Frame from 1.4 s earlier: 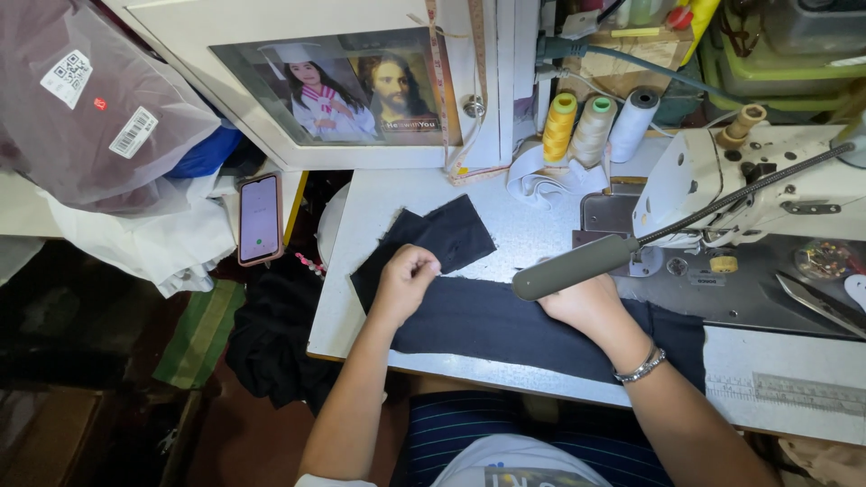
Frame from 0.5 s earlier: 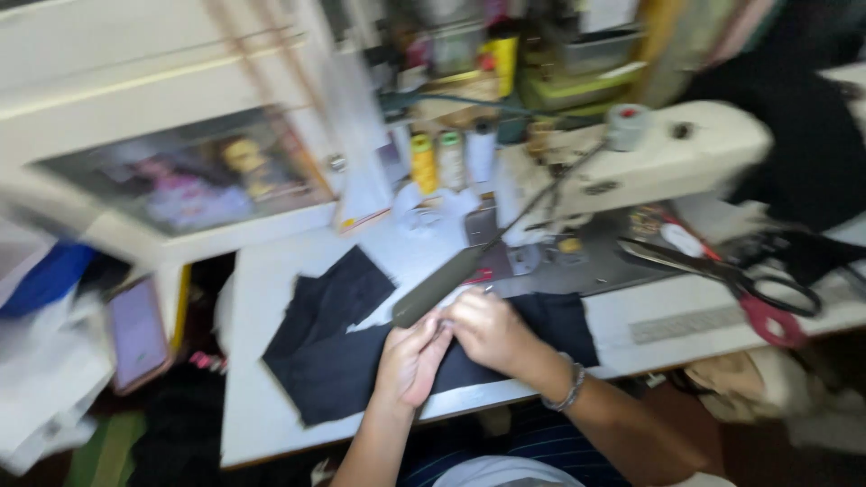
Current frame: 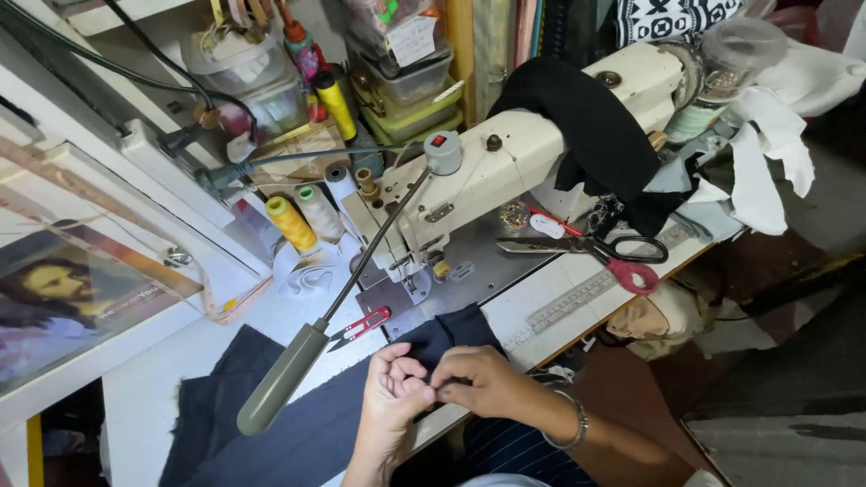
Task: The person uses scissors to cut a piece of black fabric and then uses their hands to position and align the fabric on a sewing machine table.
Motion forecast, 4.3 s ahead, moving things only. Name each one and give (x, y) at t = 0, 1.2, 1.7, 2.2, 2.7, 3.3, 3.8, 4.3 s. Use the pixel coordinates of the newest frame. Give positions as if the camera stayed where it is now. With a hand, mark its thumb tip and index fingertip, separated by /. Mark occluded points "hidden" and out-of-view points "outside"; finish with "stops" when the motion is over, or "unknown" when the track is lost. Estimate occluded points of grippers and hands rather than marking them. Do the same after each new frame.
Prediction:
long black fabric strip: (318, 426) (303, 429) (281, 453) (259, 477) (279, 461) (289, 454) (273, 442) (314, 428)
left hand: (431, 389)/(405, 348) (160, 451)/(140, 454) (144, 466)/(135, 473) outside outside (234, 453)/(233, 459) (246, 438)/(248, 430) (307, 408)/(300, 378)

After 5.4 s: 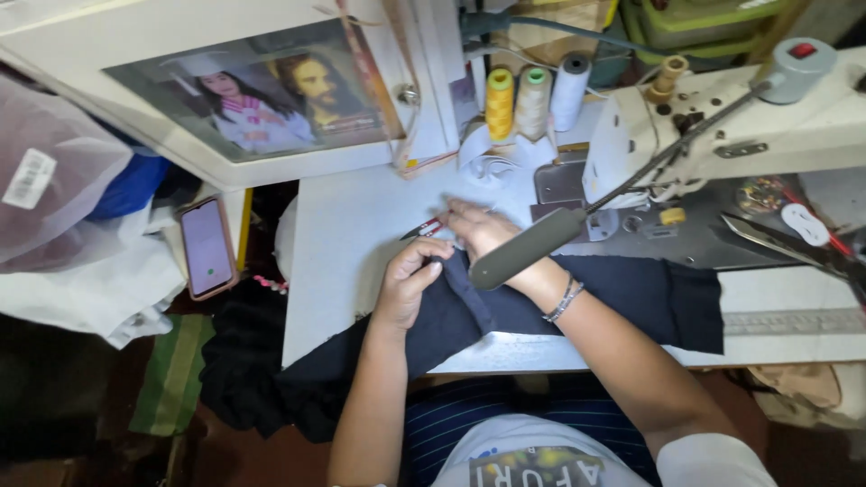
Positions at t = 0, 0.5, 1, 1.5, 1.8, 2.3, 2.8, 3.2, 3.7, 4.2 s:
long black fabric strip: (467, 304) (476, 305) (491, 303) (494, 301) (486, 313) (451, 331) (445, 295) (458, 283) (463, 277) (466, 277)
small red thread snips: (426, 227) (394, 217) stops
left hand: (442, 261)/(448, 255) (472, 255)/(469, 247) (498, 237)/(499, 225) (508, 251)/(510, 240) (473, 279)/(477, 267) (423, 296)/(405, 303) (576, 261)/(576, 261) (567, 259)/(595, 240) (581, 265)/(597, 246) (579, 264)/(600, 243)
right hand: (456, 252)/(445, 222) (490, 277)/(491, 269) (527, 265)/(526, 262) (511, 254)/(506, 248) (504, 250)/(498, 242) (501, 284)/(506, 277) (603, 241)/(607, 225) (636, 215)/(634, 204) (603, 246)/(602, 239) (605, 236)/(602, 227)

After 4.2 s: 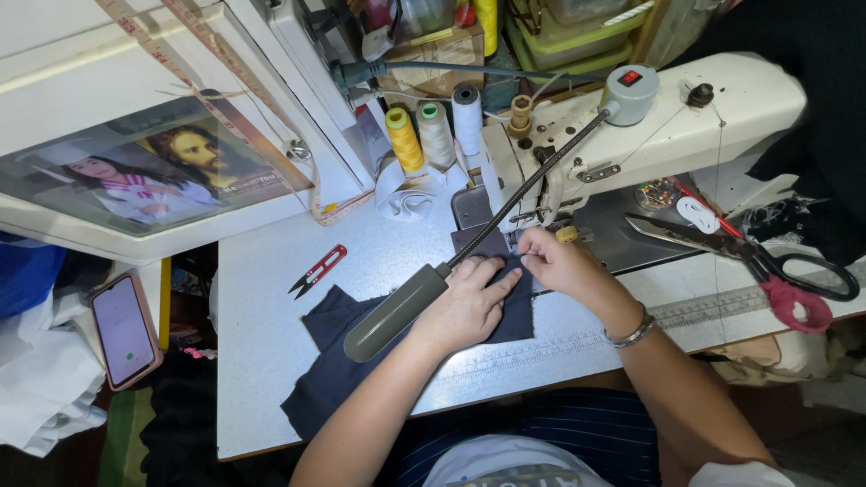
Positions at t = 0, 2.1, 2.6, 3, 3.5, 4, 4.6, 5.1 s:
left hand: (501, 299)/(518, 276) (502, 280)/(510, 253) (499, 281)/(509, 256) (498, 283)/(509, 259) (494, 282)/(517, 265) (509, 297)/(522, 278) (526, 302)/(520, 266) (528, 310)/(520, 270)

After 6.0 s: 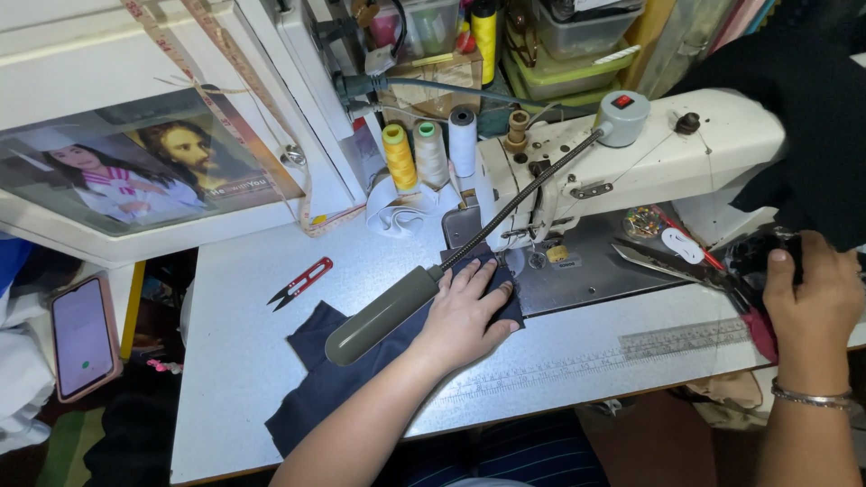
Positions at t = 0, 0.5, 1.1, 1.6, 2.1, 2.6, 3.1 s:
long black fabric strip: (379, 352) (379, 350) (379, 348) (379, 340) (375, 327) (375, 312) (377, 309)
left hand: (516, 324)/(510, 286) (513, 322)/(508, 285) (513, 327)/(511, 288) (508, 307)/(501, 273) (501, 284)/(488, 246) (497, 267)/(485, 226) (495, 260)/(480, 223)
right hand: (779, 251)/(803, 232) (788, 245)/(783, 239) (784, 243)/(800, 226) (783, 243)/(803, 226) (782, 242)/(800, 227) (785, 243)/(802, 225) (787, 241)/(783, 239)

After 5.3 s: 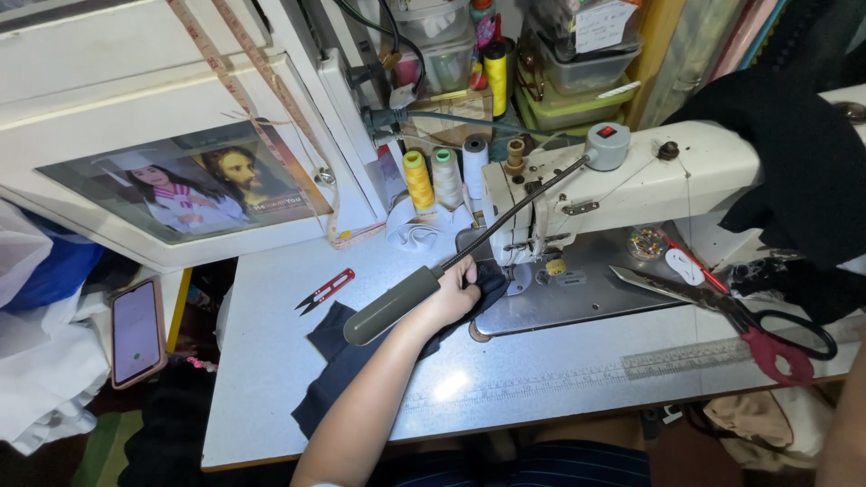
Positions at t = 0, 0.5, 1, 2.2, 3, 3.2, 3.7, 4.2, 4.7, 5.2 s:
long black fabric strip: (386, 338) (403, 343) (392, 359) (369, 347) (385, 365) (391, 363) (398, 352) (391, 356) stops
small red thread snips: (325, 291) (325, 291) (325, 291) (402, 325) (498, 329) (508, 330) stops
left hand: (473, 287)/(470, 284) (461, 306)/(483, 290) (461, 343)/(473, 333) (471, 341)/(477, 288) (462, 337)/(473, 321) (466, 322)/(469, 318) (486, 334)/(490, 296) (485, 337)/(490, 306) (483, 336)/(486, 305) (484, 328)/(484, 295)

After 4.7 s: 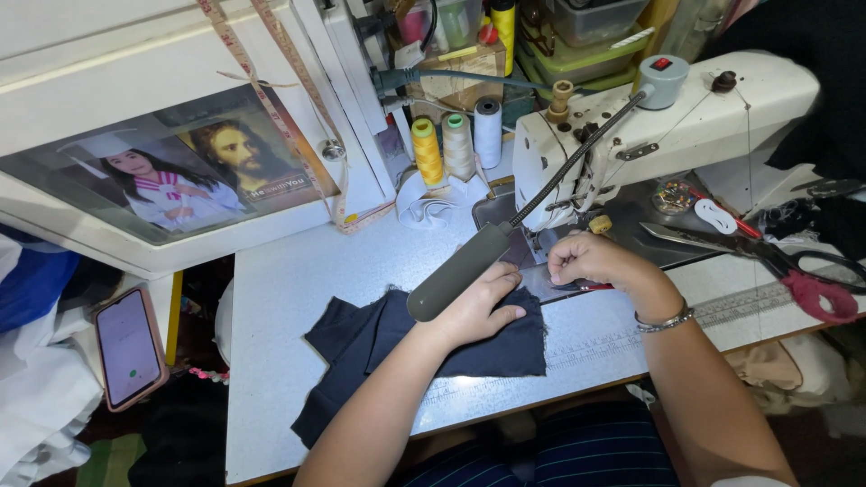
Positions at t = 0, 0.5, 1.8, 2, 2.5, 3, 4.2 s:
long black fabric strip: (426, 342) (426, 342) (430, 338) (433, 337) (428, 328) (418, 344) (401, 340)
left hand: (526, 309)/(523, 277) (524, 301)/(518, 267) (544, 301)/(538, 265) (522, 274)/(499, 254) (506, 279)/(478, 247) (442, 315)/(438, 294) (429, 256)/(431, 251)
right hand: (553, 282)/(554, 280) (556, 291)/(560, 293) (560, 257)/(536, 250) (562, 259)/(534, 251) (557, 261)/(542, 251) (488, 314)/(494, 281) (449, 290)/(449, 285)

